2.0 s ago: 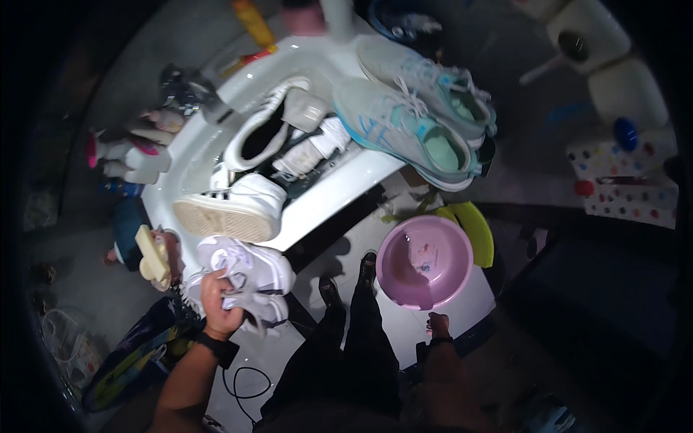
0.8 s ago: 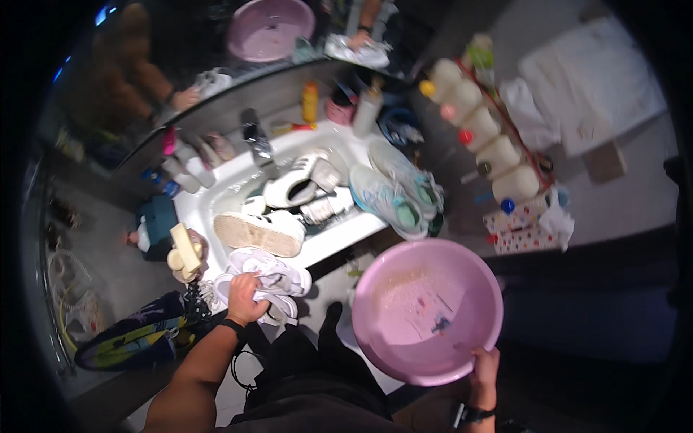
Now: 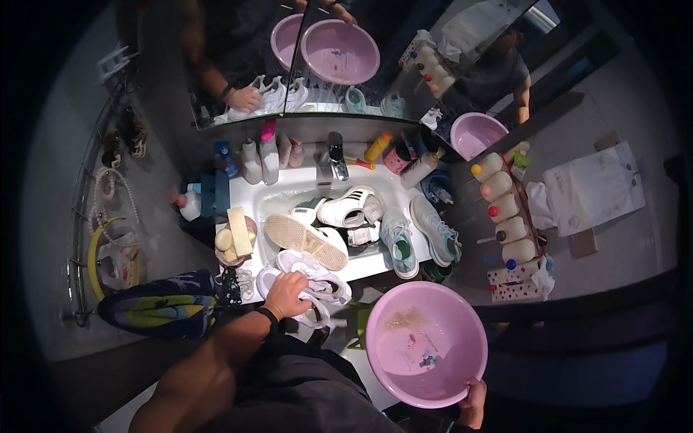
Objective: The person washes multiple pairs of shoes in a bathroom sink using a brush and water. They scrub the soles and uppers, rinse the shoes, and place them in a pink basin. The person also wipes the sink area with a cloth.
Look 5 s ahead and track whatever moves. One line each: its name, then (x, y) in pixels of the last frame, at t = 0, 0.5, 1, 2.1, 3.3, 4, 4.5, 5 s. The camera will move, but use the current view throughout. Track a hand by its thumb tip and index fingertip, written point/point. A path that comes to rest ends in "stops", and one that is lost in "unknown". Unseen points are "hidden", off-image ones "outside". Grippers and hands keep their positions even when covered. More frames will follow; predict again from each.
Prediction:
pink plastic basin: (427, 344) (462, 269) (336, 183) (450, 228) (378, 276) (345, 267) (368, 267) (427, 290)
pair of small white sneakers: (306, 287) (308, 288) (304, 286) (365, 243) (319, 279) (314, 276) (334, 276) (359, 297)
pair of grey and turquoise running shoes: (418, 238) (418, 238) (418, 238) (418, 238) (418, 238) (423, 237) (440, 238) (420, 288)
left hand: (307, 301)/(304, 288) (310, 301)/(307, 287) (308, 302)/(311, 289) (347, 273)/(352, 255) (257, 301)/(260, 292) (268, 320)/(265, 297) (285, 303)/(285, 286) (330, 302)/(336, 288)
right hand: (468, 380)/(465, 371) (508, 321)/(511, 306) (416, 230)/(428, 196) (435, 258)/(448, 236) (392, 286)/(385, 270) (433, 252)/(438, 247) (448, 262)/(454, 262) (438, 307)/(443, 300)

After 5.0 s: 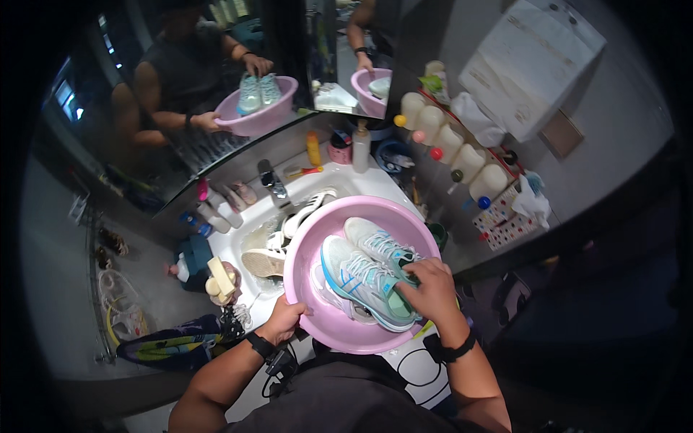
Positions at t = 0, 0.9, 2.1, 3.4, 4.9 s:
pink plastic basin: (363, 274) (397, 341) (382, 289) stops
pair of grey and turquoise running shoes: (372, 272) (405, 342) (385, 305) hidden hidden
white high-top sneaker with black stripes: (266, 260) (266, 260) (286, 266) (267, 264) (255, 255)
white high-top sneaker with black stripes: (309, 211) (309, 211) (309, 211) (331, 199) (310, 190)
left hand: (308, 310)/(312, 295) (343, 316)/(342, 314) (285, 259)/(257, 273) (260, 258)/(253, 254) (269, 269)/(249, 263)
right hand: (409, 283)/(414, 274) (416, 373)/(416, 371) (364, 264)/(364, 260) (356, 202)/(361, 202) (314, 247)/(298, 228)

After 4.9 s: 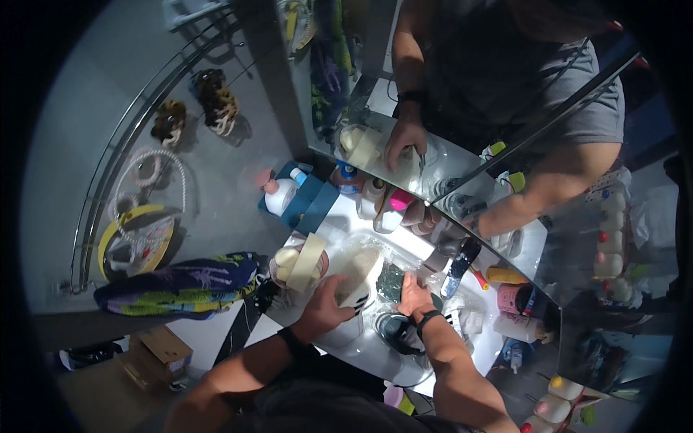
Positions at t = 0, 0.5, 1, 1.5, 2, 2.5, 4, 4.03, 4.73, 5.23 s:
white high-top sneaker with black stripes: (357, 285) (346, 284) (344, 286) (339, 288) (343, 290) (340, 289) (327, 297) (326, 299) (331, 328) (330, 325)
green and white sneaker: (396, 285) (394, 280) (396, 281) (393, 278) (403, 274) (395, 277) (416, 311) (414, 316) (429, 376) (397, 423)
left hand: (351, 311)/(343, 276) (347, 313)/(333, 275) (347, 315)/(335, 278) (344, 315)/(330, 278) (347, 316)/(335, 279) (345, 317)/(331, 282) (330, 323)/(319, 273) (328, 325)/(319, 275) (327, 339)/(332, 294) (321, 325)/(326, 285)
right hand: (397, 306)/(409, 274) (401, 304)/(416, 270) (406, 307)/(423, 269) (402, 301)/(416, 267) (413, 301)/(426, 267) (405, 302)/(422, 267) (406, 329)/(438, 309) (405, 330)/(436, 314) (413, 370)/(424, 362) (390, 423)/(397, 418)

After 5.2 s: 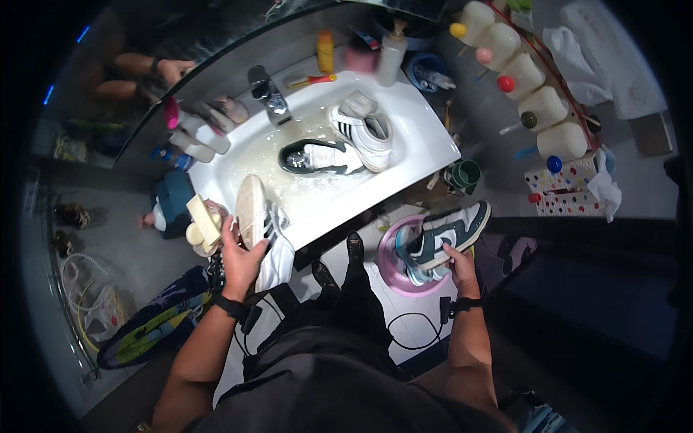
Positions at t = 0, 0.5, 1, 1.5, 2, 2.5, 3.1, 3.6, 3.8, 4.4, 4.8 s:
green and white sneaker: (445, 238) (439, 259) (443, 247) (440, 245) stops
green and white sneaker: (321, 158) (321, 158) (321, 158) (313, 153) (313, 160) (314, 166) (295, 167) (307, 155) (306, 154) (311, 151) (312, 150)
left hand: (264, 242)/(232, 216) (251, 249)/(225, 221) (257, 251)/(229, 225) (271, 249)/(237, 227) (276, 252)/(240, 237) (276, 250)/(242, 235) (277, 247)/(242, 235) (283, 246)/(249, 235) stops
right hand: (442, 246)/(444, 237) (433, 269)/(442, 269) (434, 275)/(435, 275) (318, 177)/(324, 152) (316, 155)/(322, 143) (322, 172)/(320, 147) (311, 185)/(299, 143) (315, 170)/(315, 141) (313, 170)/(312, 138) (316, 169)/(319, 138) (307, 165)/(314, 135)

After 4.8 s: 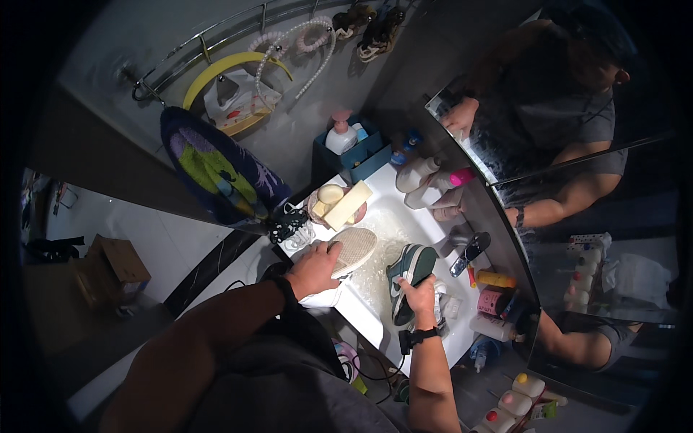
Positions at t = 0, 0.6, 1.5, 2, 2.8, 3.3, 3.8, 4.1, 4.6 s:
white high-top sneaker with black stripes: (344, 258) (353, 255) (355, 253) (342, 263) (336, 259) (338, 265) (340, 264) (341, 265) (333, 284)
green and white sneaker: (412, 279) (405, 267) (404, 266) (423, 282) (432, 271) (451, 266) (443, 298) (420, 306) (425, 319)
right hand: (399, 280)/(423, 276) (391, 276)/(418, 271) (392, 280)/(415, 272) (412, 288)/(439, 280) (423, 285)/(448, 261) (440, 292)/(477, 270) (423, 316)/(461, 307) (404, 323)/(440, 314) (404, 335)/(421, 328)

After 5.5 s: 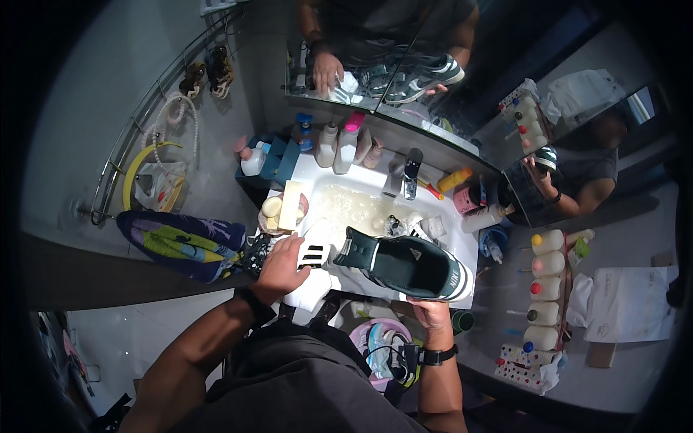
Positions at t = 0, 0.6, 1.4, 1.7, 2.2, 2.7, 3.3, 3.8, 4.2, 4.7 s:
white high-top sneaker with black stripes: (312, 267) (325, 247) (307, 249) stops
green and white sneaker: (407, 266) (371, 280) (360, 270) (355, 255) (348, 251) (346, 248) (342, 246) (335, 241) stops
small black cloth: (394, 224) (394, 224) (394, 224) (395, 230) (397, 238) (409, 230) (390, 253) (416, 286) (452, 283) (455, 288)
left hand: (308, 269)/(301, 239) (340, 299)/(341, 259) (340, 295)/(344, 283) (338, 289)/(343, 274) (336, 283)/(337, 261) (336, 279)/(336, 261) (333, 278)/(334, 262) (334, 272)/(330, 275) stops
right hand: (408, 300)/(416, 280) (364, 307)/(369, 286) (383, 279)/(369, 262) (384, 236)/(381, 223) (406, 219)/(387, 231) (431, 220)/(409, 210) (408, 246)/(403, 258) (426, 290)/(428, 295) (465, 284)/(461, 283) (458, 302)/(462, 301)

